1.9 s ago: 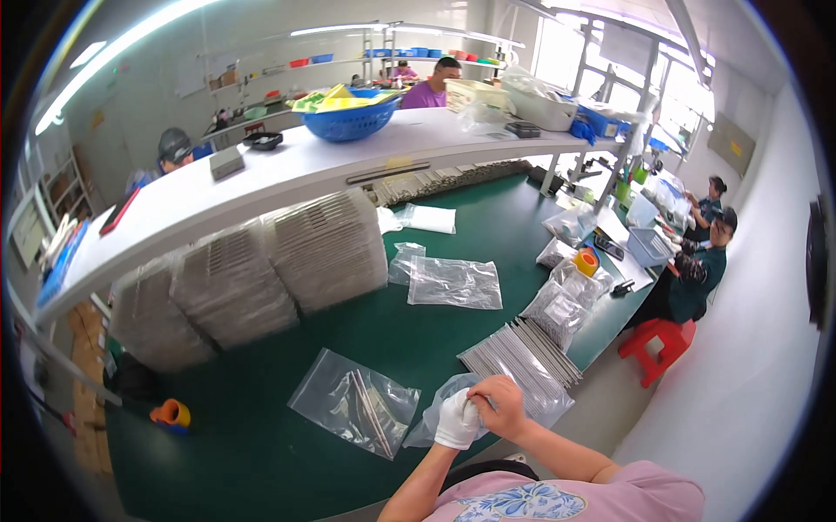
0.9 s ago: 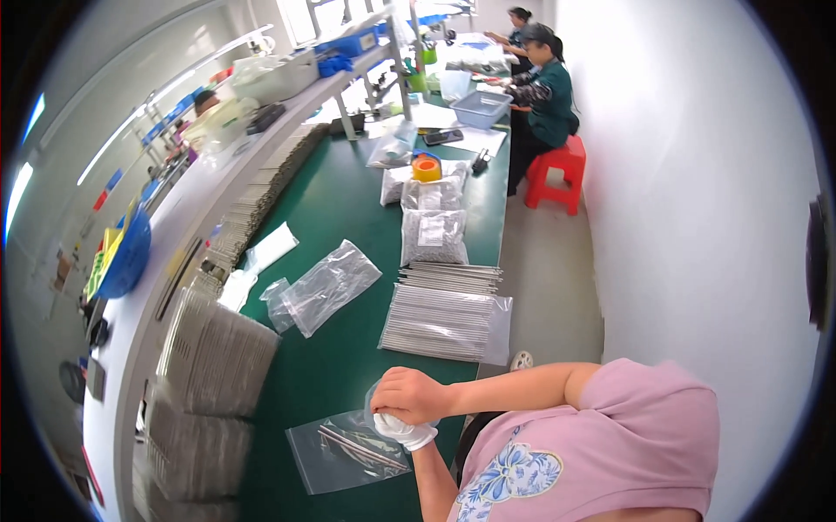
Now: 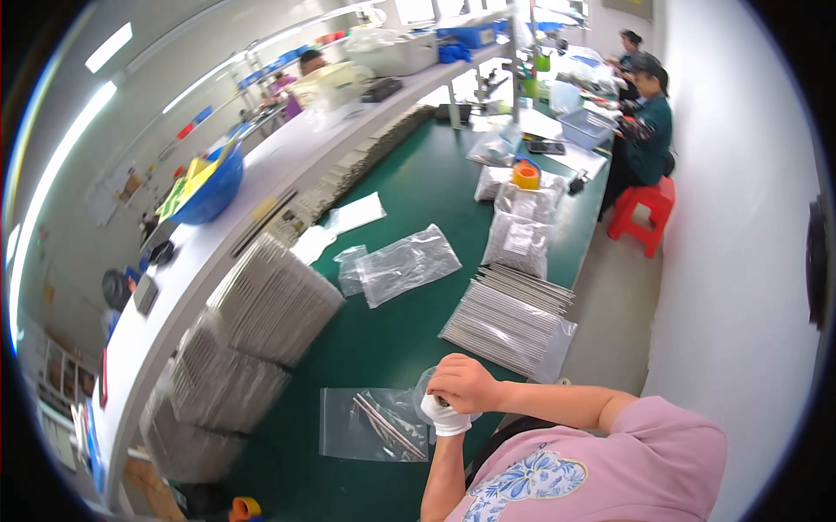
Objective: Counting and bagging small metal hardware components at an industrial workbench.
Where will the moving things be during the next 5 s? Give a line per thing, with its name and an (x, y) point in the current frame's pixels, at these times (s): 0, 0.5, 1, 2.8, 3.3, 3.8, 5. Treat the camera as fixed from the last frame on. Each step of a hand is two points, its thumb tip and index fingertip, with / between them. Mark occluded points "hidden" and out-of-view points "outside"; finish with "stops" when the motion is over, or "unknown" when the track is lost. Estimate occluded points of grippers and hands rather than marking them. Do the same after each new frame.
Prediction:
bundle of thin metal rods: (441, 401) (454, 391) (445, 380) (421, 404) (422, 385) (433, 388) (474, 387)
left hand: (443, 375)/(446, 366) (467, 369)/(461, 367) (448, 369)/(443, 365) (421, 388)/(432, 394) (421, 369)/(427, 370) (433, 368)/(441, 384) (484, 372)/(480, 381)
right hand: (436, 391)/(432, 390) (446, 383)/(446, 379) (444, 362)/(443, 359) (569, 439)/(570, 431) (600, 410)/(598, 415) (570, 339)/(571, 342) (476, 380)/(484, 377)

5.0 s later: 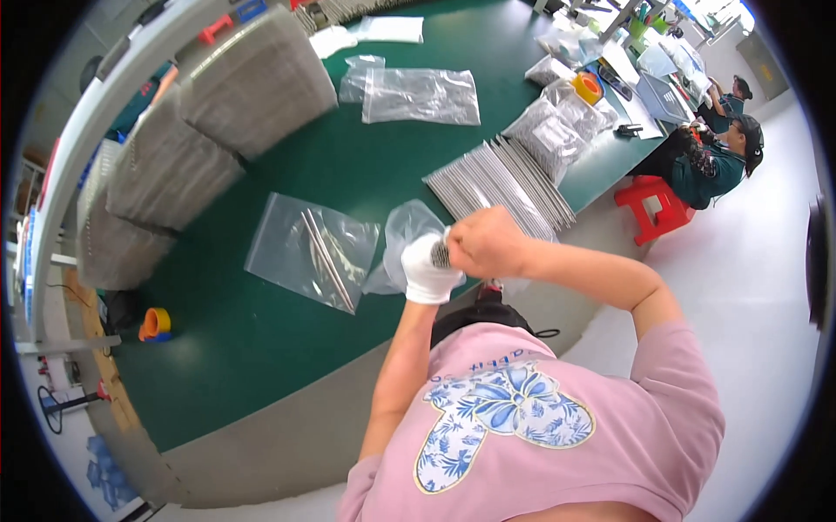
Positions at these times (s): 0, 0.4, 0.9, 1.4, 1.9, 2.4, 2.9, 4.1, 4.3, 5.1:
bundle of thin metal rods: (441, 254) (446, 269) (426, 254) hidden hidden hidden hidden (389, 244) (392, 243) (386, 251)
left hand: (457, 243)/(449, 250) (459, 245)/(448, 260) (447, 253)/(437, 244) (456, 239)/(449, 228) (466, 246)/(459, 236) (475, 256)/(468, 246) (482, 266)/(475, 255) (399, 226)/(404, 222) (394, 229)/(397, 222) (391, 236)/(391, 232)
right hand: (451, 246)/(460, 247) (455, 255)/(467, 255) (442, 254)/(454, 251) (418, 262)/(430, 260) (406, 262)/(419, 259) (410, 265)/(422, 263) (406, 265)/(418, 263) (435, 46)/(450, 43) (399, 241)/(422, 225) (393, 240)/(406, 237)

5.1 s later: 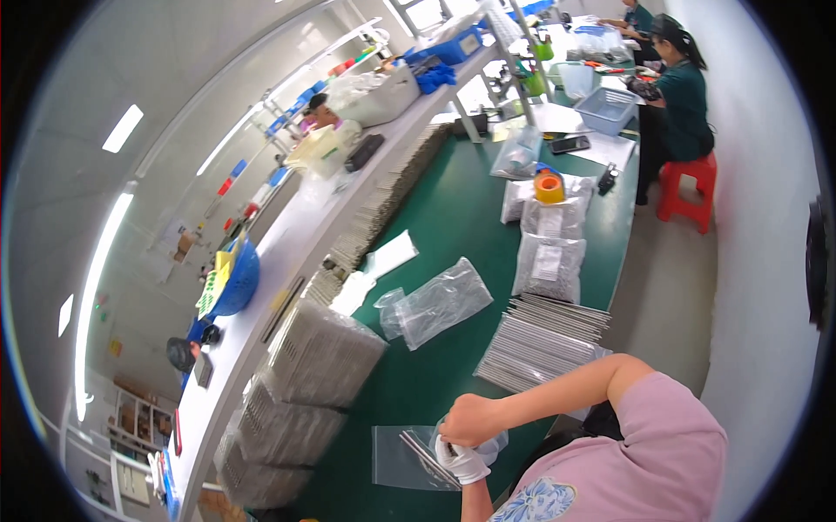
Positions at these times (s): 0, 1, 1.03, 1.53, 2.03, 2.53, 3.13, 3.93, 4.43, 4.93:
bundle of thin metal rods: (451, 446) (460, 452) (460, 451) (450, 445) (448, 443) (434, 448) (457, 428) (464, 424) (487, 424) (483, 440)
left hand: (452, 433)/(453, 429) (460, 438)/(462, 431) (460, 437)/(462, 430) (450, 429)/(459, 431) (445, 428)/(455, 426) (437, 433)/(439, 435) (461, 410)/(464, 419) (479, 413)/(474, 407) (499, 414)/(494, 408) (497, 429)/(490, 419)
right hand: (447, 440)/(459, 432) (456, 444)/(463, 436) (459, 443)/(465, 434) (443, 442)/(460, 429) (436, 439)/(451, 430) (475, 419)/(486, 416) (548, 413)/(551, 413) (552, 410)/(551, 413) (550, 406)/(550, 410) (512, 412)/(507, 410)

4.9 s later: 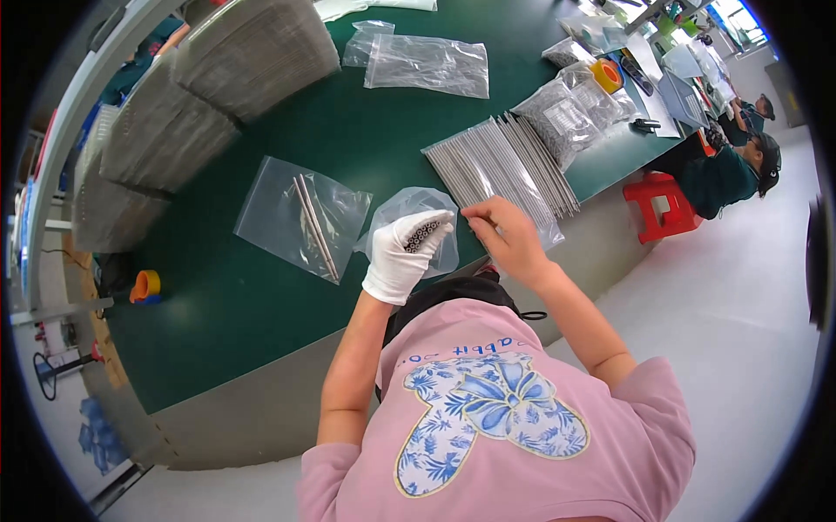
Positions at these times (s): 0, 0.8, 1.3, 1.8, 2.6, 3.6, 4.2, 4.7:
right hand: (475, 222)/(469, 216) (456, 217)/(449, 213) (443, 209)/(440, 211) (444, 217)/(443, 215) (446, 218)/(449, 217) (441, 215)/(446, 214) (440, 220)/(444, 217) (442, 224)/(450, 224)

